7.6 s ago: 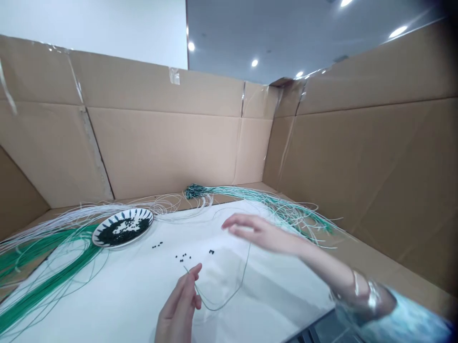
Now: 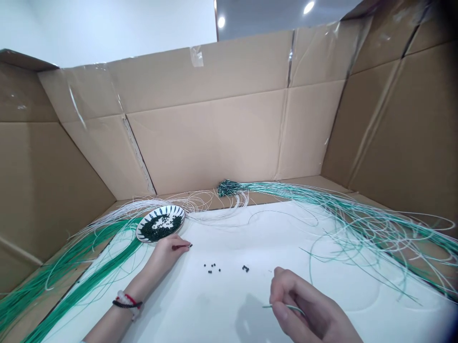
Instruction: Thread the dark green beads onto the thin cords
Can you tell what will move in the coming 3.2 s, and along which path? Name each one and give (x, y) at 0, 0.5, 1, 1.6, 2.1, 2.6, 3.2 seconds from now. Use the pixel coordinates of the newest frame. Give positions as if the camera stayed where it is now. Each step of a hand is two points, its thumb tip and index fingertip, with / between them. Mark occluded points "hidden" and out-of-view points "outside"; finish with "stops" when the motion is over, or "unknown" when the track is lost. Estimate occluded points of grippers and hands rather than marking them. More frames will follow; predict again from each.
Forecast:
thin green cord: hidden hidden (281, 317) (269, 325) (270, 323) (270, 324) (266, 323)
dark green bead: (191, 245) (192, 245) (205, 252) (226, 293) (228, 294) (228, 296) hidden
left hand: (191, 244)/(190, 245) (193, 243)/(191, 246) (206, 252)/(207, 257) (229, 295)/(228, 300) (231, 294)/(232, 307) (230, 295)/(233, 305) (225, 297)/(241, 289)

